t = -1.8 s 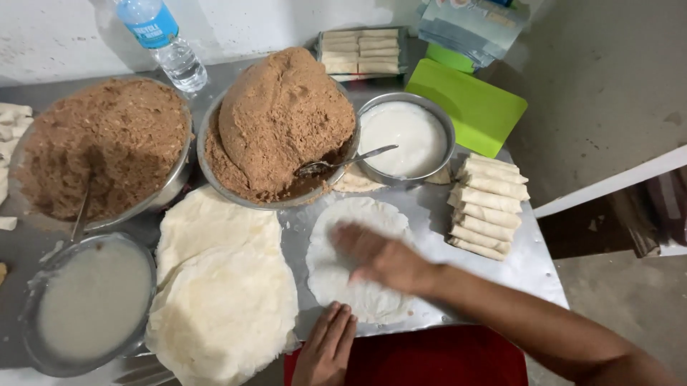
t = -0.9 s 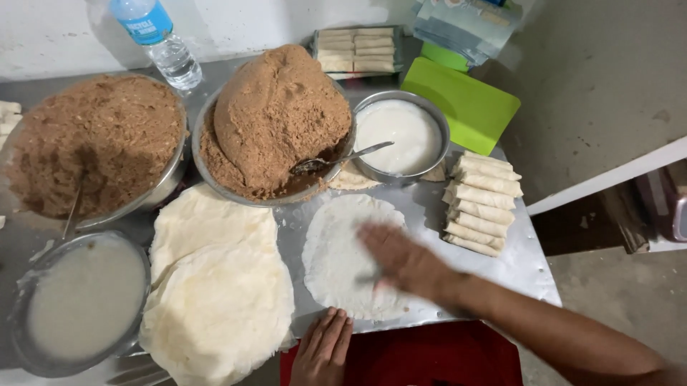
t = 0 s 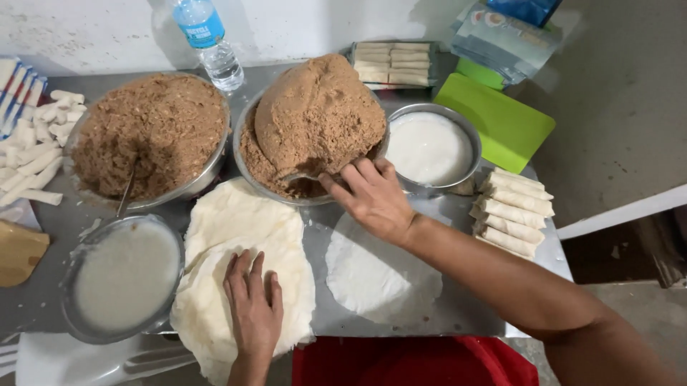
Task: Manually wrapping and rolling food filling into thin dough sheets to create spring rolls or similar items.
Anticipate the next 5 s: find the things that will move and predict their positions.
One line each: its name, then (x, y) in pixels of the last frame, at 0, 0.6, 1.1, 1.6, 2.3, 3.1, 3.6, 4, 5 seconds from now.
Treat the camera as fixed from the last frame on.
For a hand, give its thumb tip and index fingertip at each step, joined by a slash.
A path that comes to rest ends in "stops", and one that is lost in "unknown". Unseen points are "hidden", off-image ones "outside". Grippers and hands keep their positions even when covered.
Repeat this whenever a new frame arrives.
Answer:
metal spoon: (313, 177) (399, 224) (438, 253) (415, 251) (366, 160) stops
round spring roll wrapper: (381, 270) (381, 270) (381, 270) (381, 270) (379, 236) (382, 233) (382, 241) (386, 238) (415, 274)
left hand: (272, 273)/(262, 254) (324, 285)/(316, 263) (401, 289)/(396, 254) (376, 322)/(379, 298) (363, 229)/(361, 228) (386, 260)/(384, 245) (357, 281)/(366, 265) (355, 273)/(366, 262) (398, 317)/(412, 300)
right hand: (360, 185)/(325, 173) (411, 216)/(412, 211) (441, 250)/(455, 236) (435, 246)/(443, 240) (382, 223)/(380, 193) (390, 263)/(397, 250) (419, 262)/(419, 259) (440, 255)/(428, 243) (461, 305)/(461, 292)

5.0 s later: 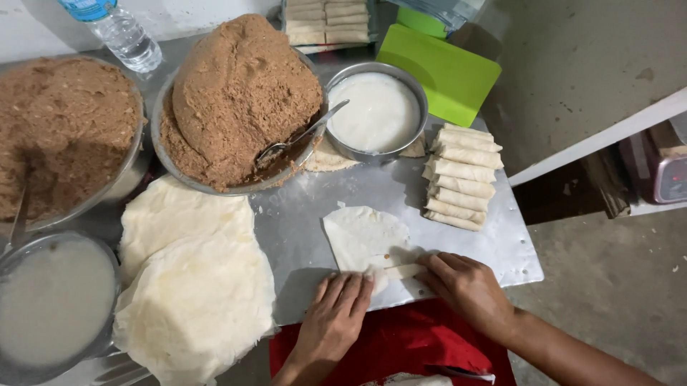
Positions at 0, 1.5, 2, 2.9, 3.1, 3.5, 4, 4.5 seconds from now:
round spring roll wrapper: (371, 249) (351, 234) (348, 225) (339, 209) (340, 207) (397, 206) (440, 180) hidden
torn spring roll wrapper: hidden hidden hidden hidden hidden hidden (198, 302) (286, 322)
thin pale dough sheet: hidden hidden hidden hidden hidden hidden (197, 303) (281, 325)
left hand: (358, 296)/(370, 277) (346, 274)/(359, 253) (348, 258)/(349, 240) (333, 223)/(328, 195) (340, 221)/(332, 199) (332, 263)/(323, 241) (236, 302)/(232, 296) (263, 315)/(273, 315)
right hand: (420, 274)/(420, 260) (371, 265)/(363, 253) (366, 253)/(356, 241) (341, 233)/(333, 186) (343, 212)/(344, 201) (417, 212)/(418, 200) (416, 204)/(416, 182) (320, 308)/(294, 264)

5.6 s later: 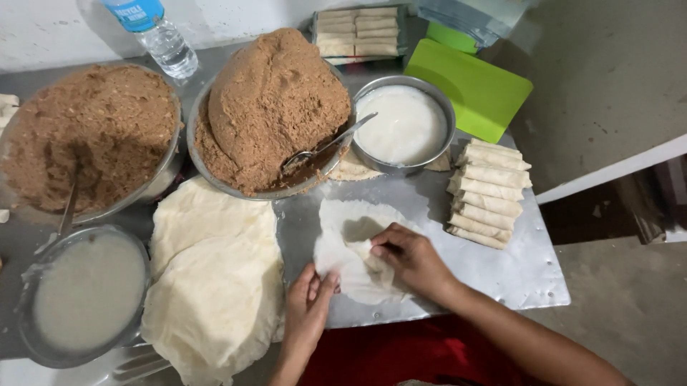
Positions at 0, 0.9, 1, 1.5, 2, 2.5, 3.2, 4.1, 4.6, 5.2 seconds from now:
torn spring roll wrapper: (363, 253) (368, 244) (364, 240) (413, 194) (446, 210) (376, 266) (370, 285) (386, 271) (367, 266) (366, 255)
thin pale dough sheet: (346, 249) (281, 256) (270, 258) (213, 292) (220, 307) (215, 318) stops
left hand: (335, 275)/(339, 263) (239, 270)/(247, 256) (225, 271)/(234, 254) (164, 297)/(159, 292) (231, 283)/(162, 272) (345, 260)/(345, 259) (360, 269)/(364, 269) (331, 270)/(335, 270) (342, 250)/(328, 222) (404, 284)/(387, 231)
right hand: (374, 253)/(369, 249) (383, 219)/(372, 224) (386, 218)/(374, 225) (439, 175)/(425, 185) (444, 196)/(427, 201) (387, 250)/(390, 258) (384, 252)/(377, 259) (431, 234)/(426, 237) (398, 238)/(392, 210) (391, 167)/(393, 140)

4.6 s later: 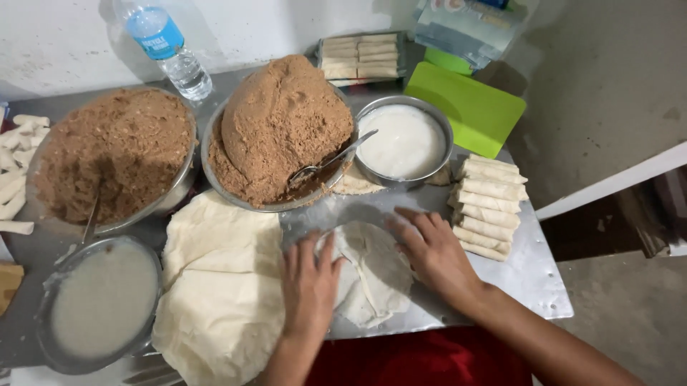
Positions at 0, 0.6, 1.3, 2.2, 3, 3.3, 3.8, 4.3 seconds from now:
metal spoon: (333, 159) (333, 159) (333, 159) (301, 179) (297, 179) (330, 193) (400, 268) (404, 261)
torn spring roll wrapper: (368, 273) (368, 263) (355, 266) stops
left hand: (344, 258)/(331, 231) (404, 292)/(387, 240) (379, 341)/(378, 319) (375, 332)/(362, 309) (362, 338)/(358, 319) (321, 322)/(314, 302) (382, 297)/(380, 289) (369, 331)/(369, 316)
right hand: (398, 246)/(392, 219) (391, 179)/(394, 153) (350, 296)/(316, 273) (329, 179)/(320, 177) (329, 187)/(309, 178) (353, 190)/(338, 186) (409, 255)/(423, 249) (419, 255)/(427, 248)

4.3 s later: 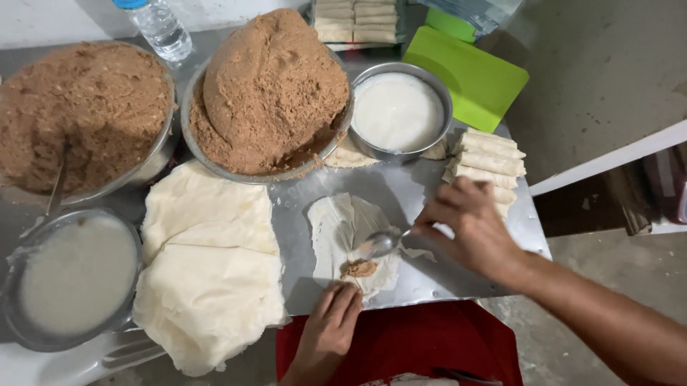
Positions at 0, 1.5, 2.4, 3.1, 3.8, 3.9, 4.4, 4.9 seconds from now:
metal spoon: (397, 238) (335, 133) stops
torn spring roll wrapper: (352, 244) (348, 233) (367, 257) (378, 253) (368, 257) (366, 254) (366, 252) (361, 250)
left hand: (359, 308)/(360, 293) (339, 277)/(337, 267) (345, 308)/(353, 286) (376, 295)/(375, 282) (373, 295)/(373, 282) (372, 293)/(370, 279) (368, 292)/(370, 276) (359, 285)/(362, 268)
right hand: (413, 232)/(421, 224) (383, 269)/(370, 258) (419, 276)/(397, 263) (422, 299)/(416, 283) (398, 291)/(382, 275) (390, 284)/(384, 276) (399, 286)/(387, 268) (387, 268)/(377, 261)

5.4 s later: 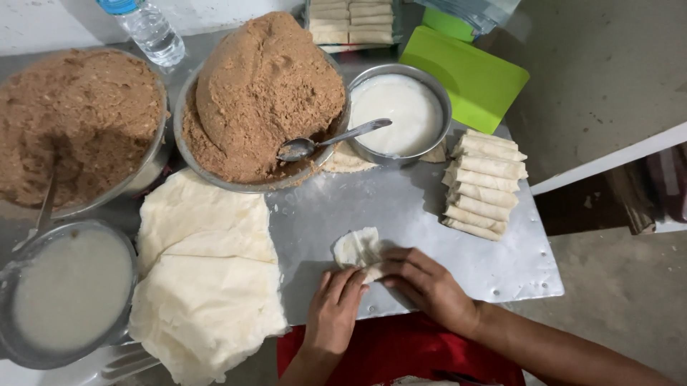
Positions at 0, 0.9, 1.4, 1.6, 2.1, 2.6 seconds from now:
torn spring roll wrapper: (362, 257) (362, 253) (355, 237) (352, 233) (368, 256) (373, 262)
left hand: (367, 285)/(364, 273) (347, 267)/(354, 252) (352, 259)/(345, 221) (351, 249)/(347, 220) (369, 264)/(366, 241) (368, 275)/(373, 257)
right hand: (389, 284)/(382, 270) (372, 260)/(363, 243) (357, 263)/(348, 211) (353, 249)/(345, 211) (382, 267)/(371, 244) (382, 273)/(386, 252)

